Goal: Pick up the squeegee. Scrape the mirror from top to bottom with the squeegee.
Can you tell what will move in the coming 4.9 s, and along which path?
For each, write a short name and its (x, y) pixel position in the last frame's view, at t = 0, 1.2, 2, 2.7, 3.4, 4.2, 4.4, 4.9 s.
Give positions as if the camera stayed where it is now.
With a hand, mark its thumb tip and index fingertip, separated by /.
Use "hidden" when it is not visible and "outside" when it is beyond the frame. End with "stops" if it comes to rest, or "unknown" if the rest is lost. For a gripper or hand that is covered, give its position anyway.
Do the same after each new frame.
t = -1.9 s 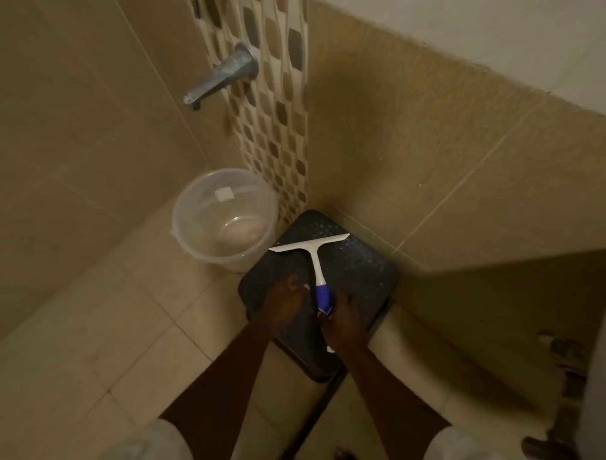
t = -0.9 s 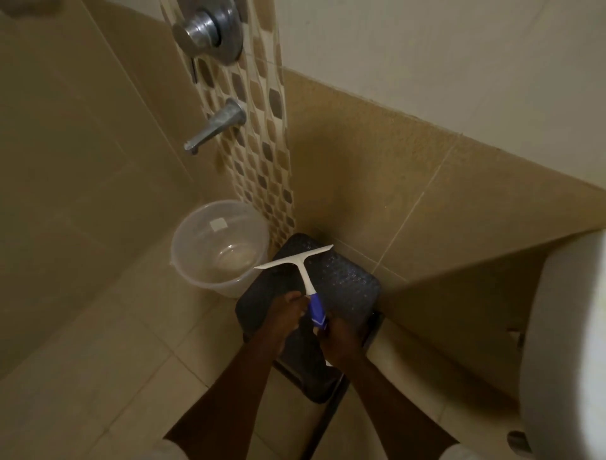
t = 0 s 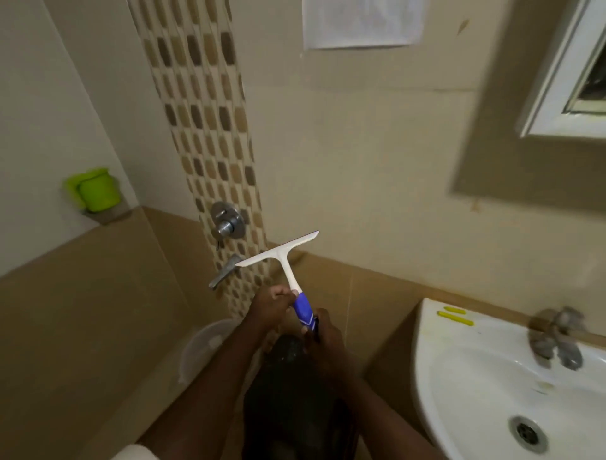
white squeegee with blue handle: (294, 287) outside hidden hidden hidden hidden hidden hidden
left hand: (294, 293)/(294, 303) outside unknown
right hand: (301, 328)/(302, 320) outside unknown

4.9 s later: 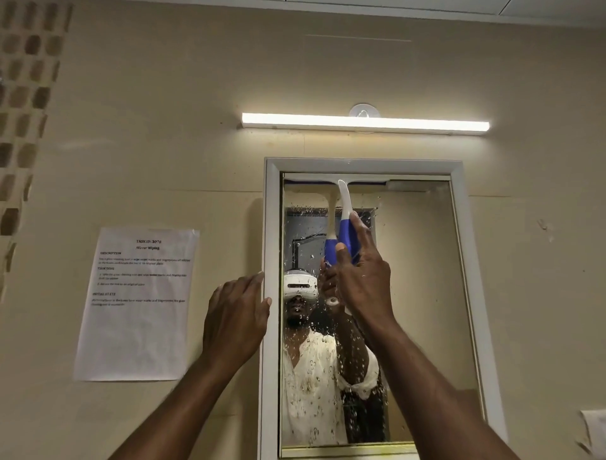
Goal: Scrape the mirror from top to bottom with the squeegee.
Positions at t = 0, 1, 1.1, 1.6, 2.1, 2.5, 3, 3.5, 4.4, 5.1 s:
white squeegee with blue handle: (347, 218) (350, 250) (351, 255) (352, 282) (352, 319) (354, 356) (356, 413) (358, 453) outside outside
left hand: (267, 299)/(261, 273) (266, 305)/(264, 286) (267, 305)/(264, 286) (266, 311)/(264, 289) (264, 320)/(262, 299) (259, 328)/(262, 301) (252, 342)/(256, 318) (247, 349)/(249, 322) (251, 368)/(253, 341) (258, 372)/(248, 335)
right hand: (340, 244)/(356, 212) (342, 283)/(358, 241) (341, 291)/(359, 247) (339, 320)/(358, 277) (340, 364)/(361, 319) (343, 405)/(360, 358) outside/(364, 418) outside outside outside

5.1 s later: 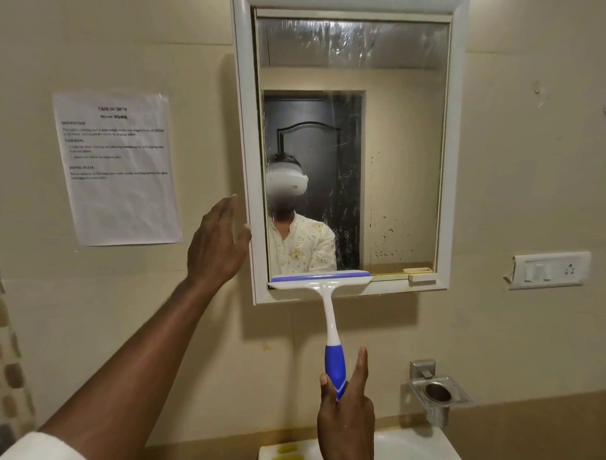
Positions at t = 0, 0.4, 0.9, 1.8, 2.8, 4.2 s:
white squeegee with blue handle: (332, 332) (332, 332) (357, 218) (382, 53) (387, 82) (392, 215)
left hand: (246, 225)/(234, 196) (270, 210)/(254, 174) (275, 174)/(257, 132) (287, 135)/(270, 85) (292, 138)/(270, 97) (299, 171)/(282, 134)
right hand: (324, 373)/(365, 344) (318, 372)/(327, 371) (360, 248)/(347, 258) (384, 70)/(373, 89) (385, 102)/(371, 125) (392, 240)/(378, 263)

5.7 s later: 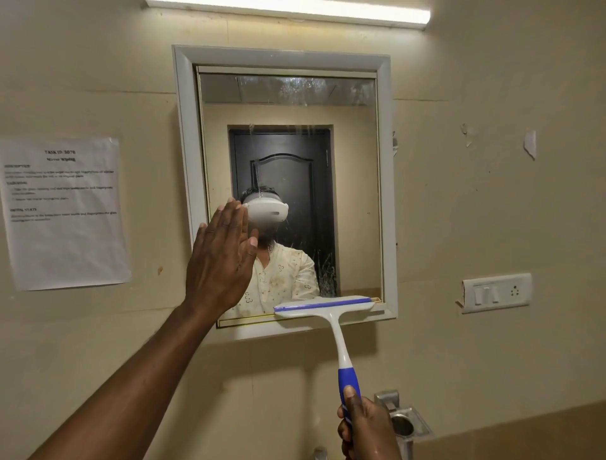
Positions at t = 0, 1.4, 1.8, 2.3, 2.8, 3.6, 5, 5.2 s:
white squeegee with blue handle: (344, 357) (346, 119) (342, 118) (339, 121) (342, 159) (347, 260) (357, 353) (360, 355)
left hand: (251, 240)/(238, 205) (248, 204)/(236, 162) (260, 180)/(246, 138) (265, 190)/(249, 154) (263, 205)/(252, 168) (266, 225)/(255, 188) (266, 252)/(254, 215) (263, 260)/(249, 222)
right hand: (344, 385)/(338, 420) (349, 134)/(337, 150) (343, 135)/(331, 148) (336, 143)/(324, 160) (342, 177)/(325, 198) (347, 283)/(332, 301) (359, 378)/(350, 410) (364, 380)/(354, 412)

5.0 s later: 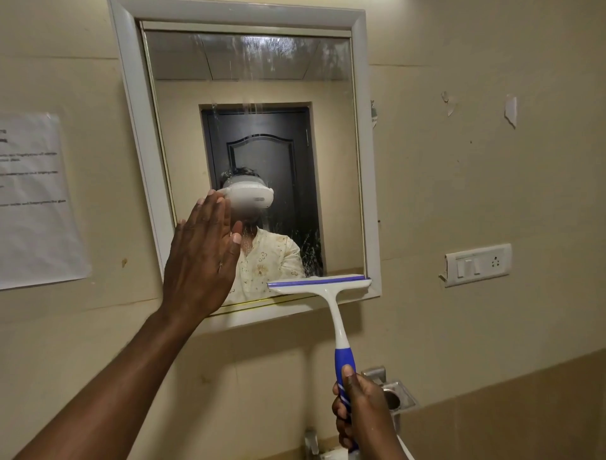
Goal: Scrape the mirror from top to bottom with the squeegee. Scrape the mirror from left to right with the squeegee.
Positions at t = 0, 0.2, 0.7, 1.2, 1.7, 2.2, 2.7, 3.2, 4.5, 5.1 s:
white squeegee with blue handle: (341, 337) (344, 338) (343, 336) (313, 202) (236, 80) (222, 70) (220, 76) (222, 75) (307, 75) (372, 77)
left hand: (234, 235)/(218, 195) (232, 244)/(214, 202) (211, 240)/(193, 198) (185, 205)/(158, 160) (160, 123)/(127, 69) (130, 122)/(98, 69) (136, 125)/(102, 71) (149, 124)/(114, 68) (190, 132)/(161, 80) (235, 125)/(212, 71)
right hand: (343, 361)/(335, 395) (348, 363)/(339, 397) (342, 366)/(340, 400) (329, 241)/(338, 227) (273, 109)/(259, 58) (263, 79)/(238, 40) (264, 82)/(230, 46) (254, 84)/(231, 45) (335, 86)/(325, 52) (400, 90)/(391, 58)

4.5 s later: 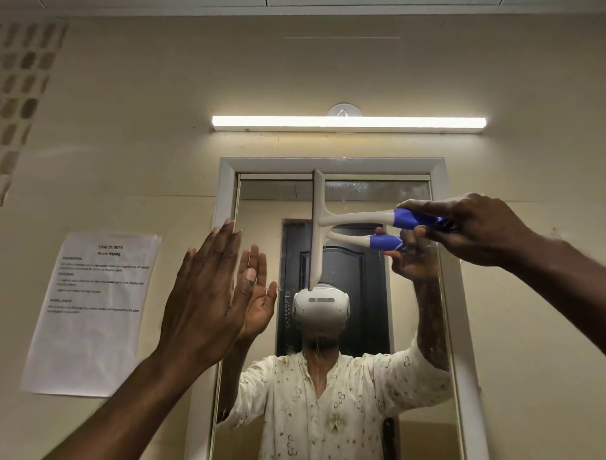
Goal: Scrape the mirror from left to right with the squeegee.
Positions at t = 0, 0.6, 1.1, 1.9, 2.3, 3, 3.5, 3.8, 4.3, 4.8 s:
white squeegee with blue handle: (382, 217) (459, 220) (513, 222) (519, 214) (378, 278) (287, 312) (291, 316) (320, 319) (418, 327) (530, 342)
left hand: (251, 274)/(237, 225) (298, 272)/(284, 219) (356, 278)/(339, 226) (314, 284)/(295, 227) (241, 288)/(228, 234) (201, 315)/(191, 260) (219, 314)/(207, 262) (246, 317)/(235, 263) (321, 327)/(311, 275) (405, 341)/(390, 285)
right hand: (414, 229)/(402, 196) (499, 235)/(483, 202) (560, 238)/(543, 203) (571, 228)/(550, 190) (415, 301)/(396, 249) (323, 330)/(310, 290) (320, 334)/(306, 291) (352, 340)/(338, 297) (462, 346)/(439, 309) (592, 370)/(559, 325)

